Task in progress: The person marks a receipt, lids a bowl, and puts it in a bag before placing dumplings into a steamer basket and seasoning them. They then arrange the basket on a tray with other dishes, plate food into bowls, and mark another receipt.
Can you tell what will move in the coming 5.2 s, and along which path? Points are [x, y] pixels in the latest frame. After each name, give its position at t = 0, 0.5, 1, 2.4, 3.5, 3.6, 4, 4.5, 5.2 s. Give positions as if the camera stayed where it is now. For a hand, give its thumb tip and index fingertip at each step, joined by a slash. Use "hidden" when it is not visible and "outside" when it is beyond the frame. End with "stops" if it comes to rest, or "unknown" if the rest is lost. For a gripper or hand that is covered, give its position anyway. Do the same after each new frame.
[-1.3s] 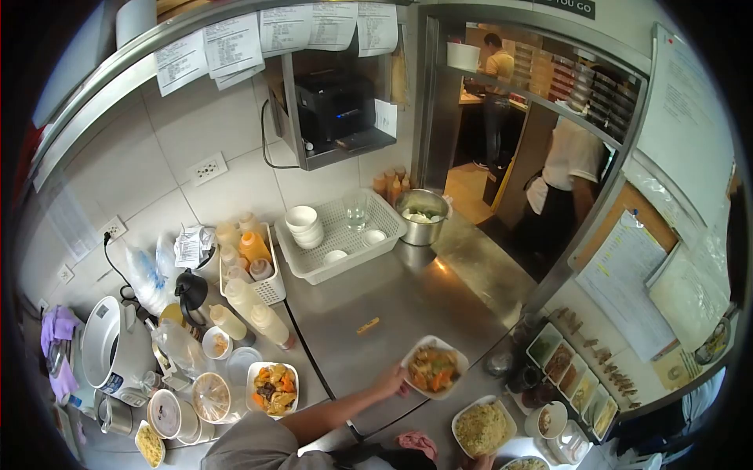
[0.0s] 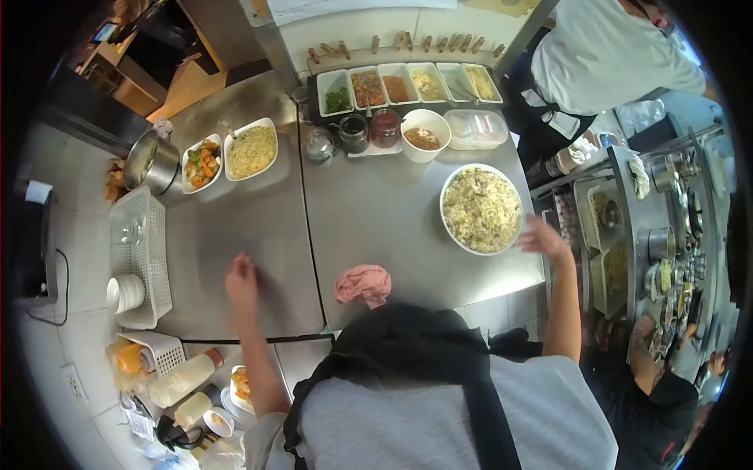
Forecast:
large round bowl of fried rice: [481, 209] [481, 209] [232, 257] [216, 232] stops
small orange marking pencil: [245, 266] [352, 335] [352, 335] [307, 289] hidden hidden [299, 306] [307, 312] [319, 288]
left hand: [250, 265]/[244, 255] [349, 261]/[340, 242] [221, 342]/[223, 337] [356, 239]/[332, 220] [357, 240]/[330, 219] unknown
right hand: [529, 219]/[526, 217] [483, 232]/[471, 225] [279, 242]/[269, 235] [355, 218]/[351, 210] [347, 227]/[345, 223] [344, 231]/[343, 227] [354, 222]/[355, 219] [360, 233]/[359, 229] [367, 215]/[364, 208]

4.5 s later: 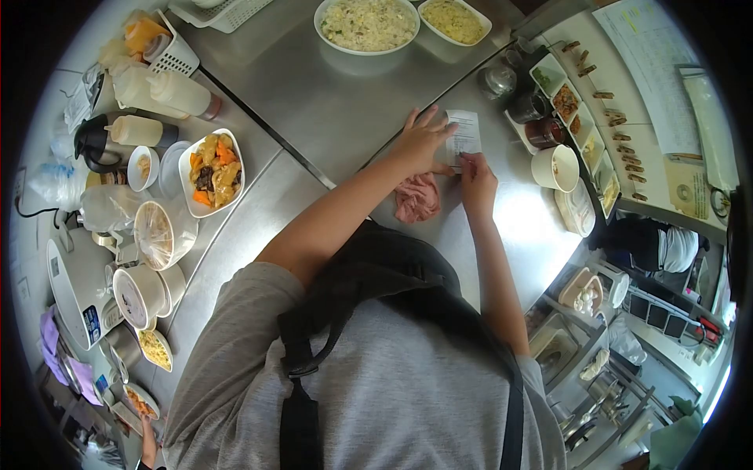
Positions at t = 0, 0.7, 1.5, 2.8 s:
small orange marking pencil: [464, 157] [484, 157] [465, 148] [483, 147]
left hand: [452, 175]/[456, 125] [451, 158]/[461, 127] [453, 173]/[459, 135] [459, 164]/[461, 135]
right hand: [465, 161]/[466, 158] [484, 158]/[486, 152] [460, 161]/[460, 160] [481, 153]/[480, 151]

